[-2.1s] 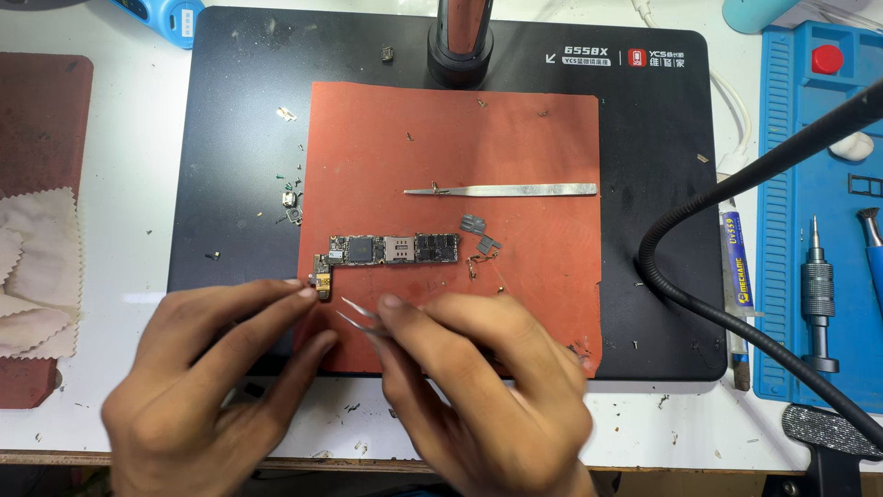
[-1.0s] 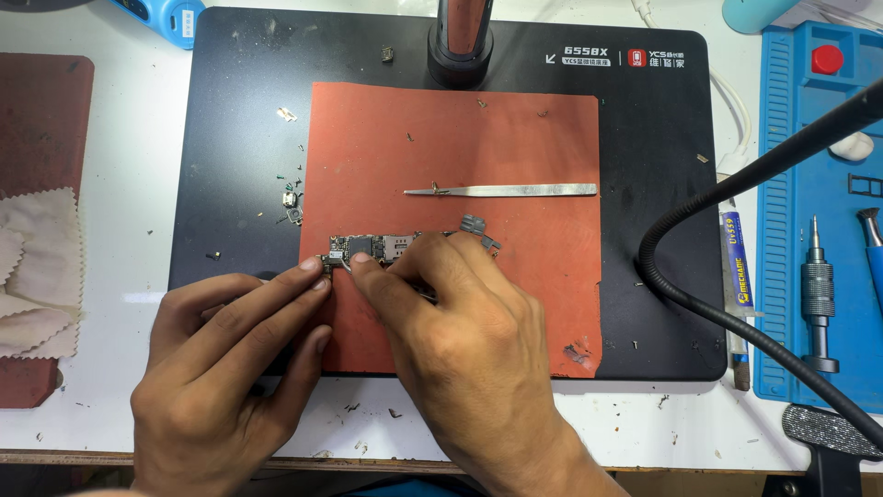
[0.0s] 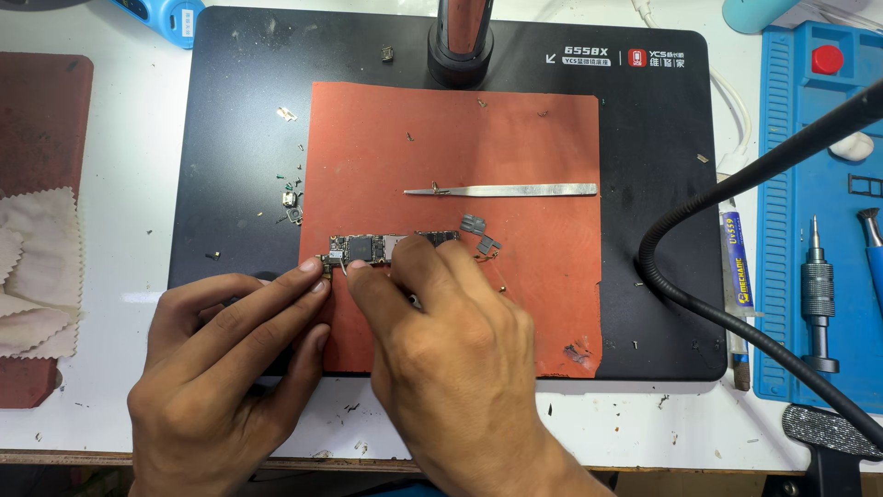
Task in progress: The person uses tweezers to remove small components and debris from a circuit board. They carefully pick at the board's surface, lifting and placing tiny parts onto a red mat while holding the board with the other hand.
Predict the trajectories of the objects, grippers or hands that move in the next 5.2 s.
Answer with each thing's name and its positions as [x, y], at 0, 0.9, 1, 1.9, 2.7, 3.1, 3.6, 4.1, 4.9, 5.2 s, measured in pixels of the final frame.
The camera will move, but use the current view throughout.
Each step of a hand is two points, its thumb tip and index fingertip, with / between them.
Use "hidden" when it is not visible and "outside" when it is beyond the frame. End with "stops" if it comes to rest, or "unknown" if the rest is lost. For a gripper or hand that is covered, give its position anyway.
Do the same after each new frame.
phone circuit board: [384, 250] [385, 250] [384, 250] [358, 250] [347, 280] [351, 285] [359, 299] [353, 282] [370, 283] [373, 283]
curved metal tweezers: [345, 268] [411, 306] [339, 269] [394, 278] [367, 323] [359, 299] [354, 291] [350, 294] [409, 303] hidden
small metal shield cover: [335, 254] [335, 254] [335, 254] [331, 256] [341, 277] [344, 275] [342, 277] [346, 283] stops
left hand: [323, 325]/[320, 283] [319, 324]/[319, 285] [320, 324]/[317, 282] [322, 327]/[311, 278] [312, 299]/[280, 256] [297, 284]/[299, 263] [291, 285]/[288, 265] [308, 325]/[310, 304] [309, 322]/[313, 305] [301, 329]/[311, 306]
right hand: [382, 296]/[360, 265] [367, 277]/[355, 256] [371, 295]/[352, 272] [386, 306]/[371, 269] [352, 334]/[365, 294] [360, 326]/[359, 279] [378, 307]/[369, 275] [404, 328]/[369, 286] [393, 327]/[370, 299] [396, 336]/[369, 299]

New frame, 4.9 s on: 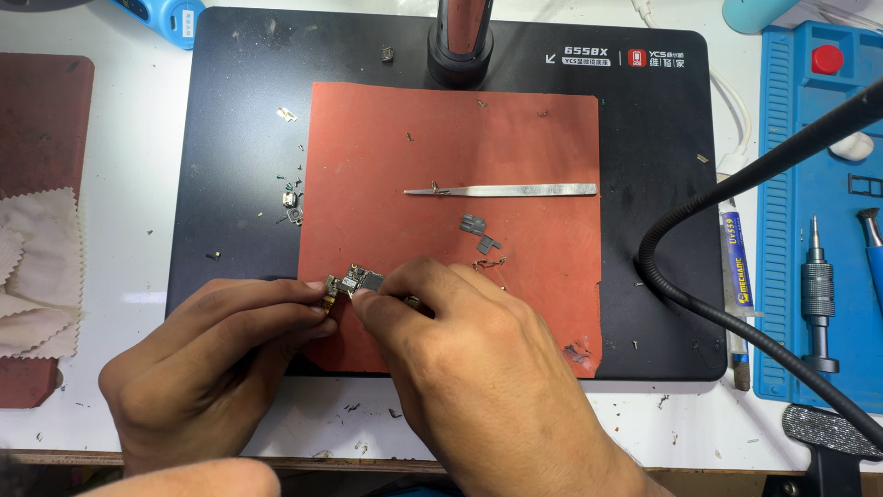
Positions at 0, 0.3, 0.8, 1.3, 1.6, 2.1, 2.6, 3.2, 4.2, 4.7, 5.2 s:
phone circuit board: [370, 282] [373, 281] [385, 287] [350, 280] [344, 283] [347, 284] [350, 285] [366, 315] [312, 282] [327, 283] [341, 285]
curved metal tweezers: [408, 301] hidden hidden hidden hidden hidden hidden [347, 301] hidden hidden hidden
left hand: [309, 321]/[313, 303] [301, 327]/[311, 304] [306, 322]/[318, 304] [304, 319]/[306, 300] [303, 315]/[305, 297] [294, 317]/[307, 298] [284, 319]/[313, 294] [289, 299]/[253, 281] [331, 335]/[255, 246] [331, 341]/[264, 243] [341, 337]/[250, 240]
right hand: [393, 325]/[370, 297] [396, 334]/[368, 298] [379, 325]/[362, 292] [395, 333]/[358, 318] [366, 324]/[356, 315] [399, 327]/[360, 311] [382, 317]/[349, 296] [381, 315]/[360, 308] [364, 342]/[372, 321] [377, 329]/[389, 334] [361, 333]/[353, 290]

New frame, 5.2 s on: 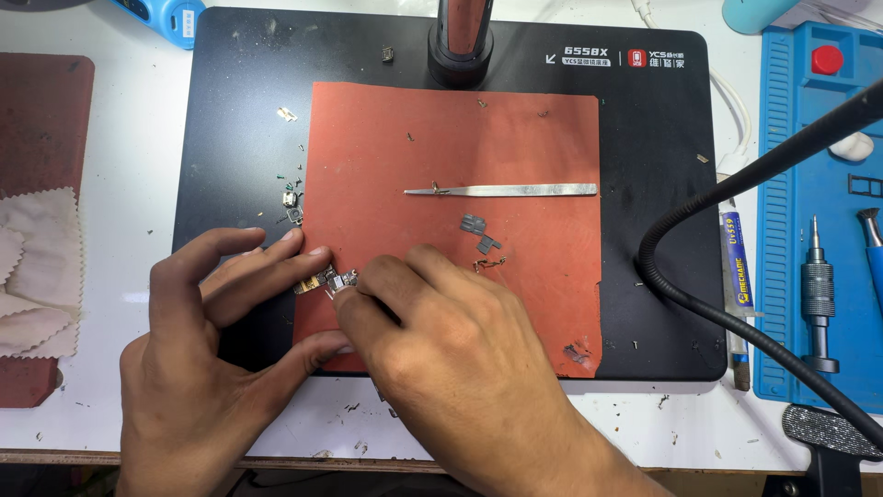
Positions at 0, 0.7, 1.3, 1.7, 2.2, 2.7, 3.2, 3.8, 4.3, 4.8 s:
phone circuit board: [339, 284] [343, 286] [345, 300] [347, 306] [341, 294] [344, 289] [348, 307] [345, 307] [360, 321] [363, 322]
curved metal tweezers: hidden hidden hidden hidden hidden hidden [352, 276] [360, 258] [396, 249] [374, 377]
small metal shield cover: [337, 282] [337, 282] [337, 282] [337, 282] [337, 282] [339, 273] [350, 269] [354, 246] [358, 226] [358, 226]
left hand: [340, 337]/[248, 239] [350, 335]/[247, 245] [351, 340]/[253, 243] [349, 339]/[257, 243] [346, 337]/[263, 243] [344, 335]/[290, 245] [344, 335]/[314, 255] [345, 341]/[306, 259] [347, 337]/[299, 257] [333, 324]/[290, 267]
right hand: [360, 333]/[352, 289] [373, 329]/[347, 293] [362, 325]/[348, 290] [365, 320]/[350, 300] [353, 320]/[353, 287] [366, 317]/[360, 293] [354, 300]/[363, 273] [350, 263]/[366, 257] [388, 256]/[387, 190] [360, 383]/[380, 296]

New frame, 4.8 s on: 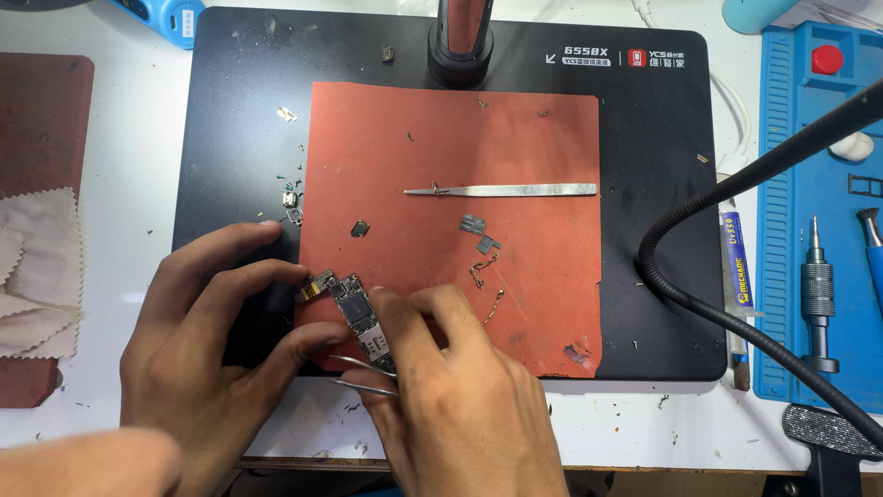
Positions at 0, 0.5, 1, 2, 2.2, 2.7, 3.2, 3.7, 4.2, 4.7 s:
phone circuit board: [364, 323] [367, 339] [373, 347] [425, 357] [429, 380] [430, 351] [418, 331] [428, 321] [421, 314] [412, 317]
curved metal tweezers: [375, 378] [383, 381] [398, 389] [550, 457] [585, 484] [599, 464] [615, 444] [602, 440] [567, 441] [556, 441]
left hand: [334, 326]/[291, 269] [322, 327]/[286, 295] [314, 334]/[273, 305] [342, 358]/[281, 305] [323, 365]/[256, 313] [323, 352]/[214, 312] [314, 349]/[190, 304] [309, 341]/[208, 296] [327, 293]/[233, 252] [310, 296]/[247, 261]
right hand: [361, 385]/[382, 298] [364, 396]/[377, 324] [378, 391]/[382, 332] [438, 411]/[452, 320] [440, 444]/[452, 340] [441, 412]/[465, 290] [432, 371]/[466, 270] [440, 372]/[475, 264] [423, 361]/[459, 269] [416, 364]/[444, 281]

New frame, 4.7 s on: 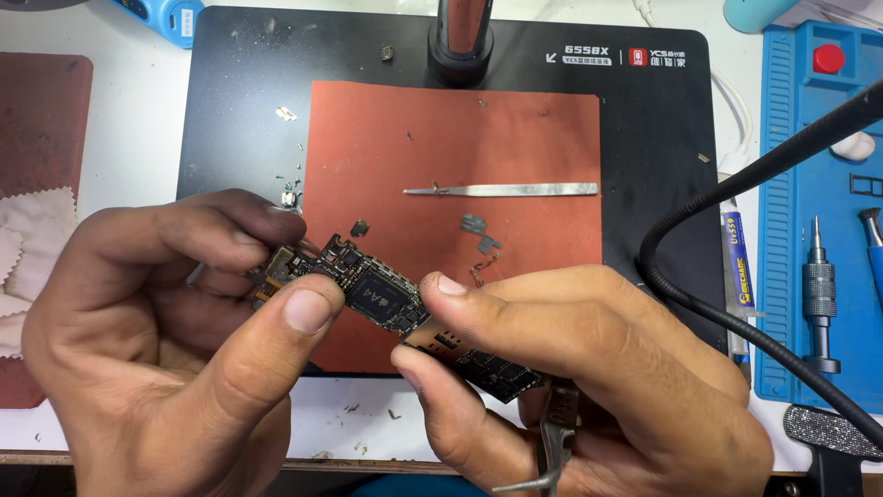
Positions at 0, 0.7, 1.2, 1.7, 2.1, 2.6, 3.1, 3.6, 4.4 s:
phone circuit board: [411, 318] [417, 320] [439, 366] [361, 426] [347, 354] [368, 298] [409, 282] [414, 277] [395, 270]
curved metal tweezers: [555, 442] [559, 444] [617, 474] [566, 476] [531, 478] [497, 405] [510, 345] [474, 333] [372, 314]
left hand: [309, 296]/[247, 261] [313, 279]/[248, 254] [304, 396]/[216, 323] [298, 431]/[208, 358] [288, 340]/[197, 275] [301, 290]/[256, 213] [331, 321]/[315, 246] [356, 319]/[341, 263] [339, 314]/[318, 279]
right hand: [415, 364]/[443, 282] [417, 361]/[453, 282] [442, 404]/[486, 288] [465, 493]/[439, 424] [397, 390]/[399, 357] [390, 325]/[402, 279] [421, 325]/[425, 260] [424, 322]/[424, 260] [370, 342]/[379, 300]

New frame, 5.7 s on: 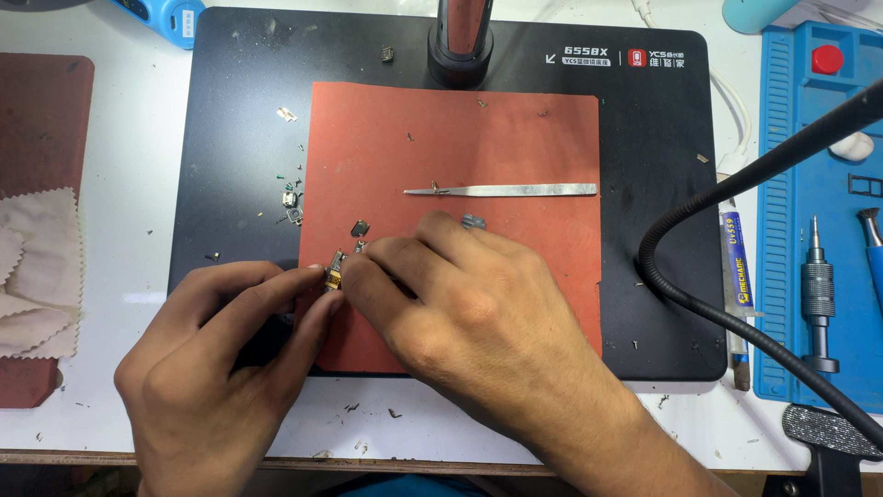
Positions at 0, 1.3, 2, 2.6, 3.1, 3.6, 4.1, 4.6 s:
curved metal tweezers: hidden [370, 289] [350, 276] [346, 274] [342, 284] hidden hidden hidden
left hand: [324, 301]/[306, 263] [302, 259]/[306, 243] [301, 266]/[306, 246] [302, 269]/[307, 249] [305, 291]/[304, 261] [313, 335]/[322, 295] stops
right hand: [378, 283]/[367, 269] [375, 328]/[355, 240] [354, 299]/[366, 283] [350, 297]/[359, 281] [354, 312]/[360, 290] [376, 316]/[365, 289] [377, 314]/[364, 304] [376, 317]/[355, 300]

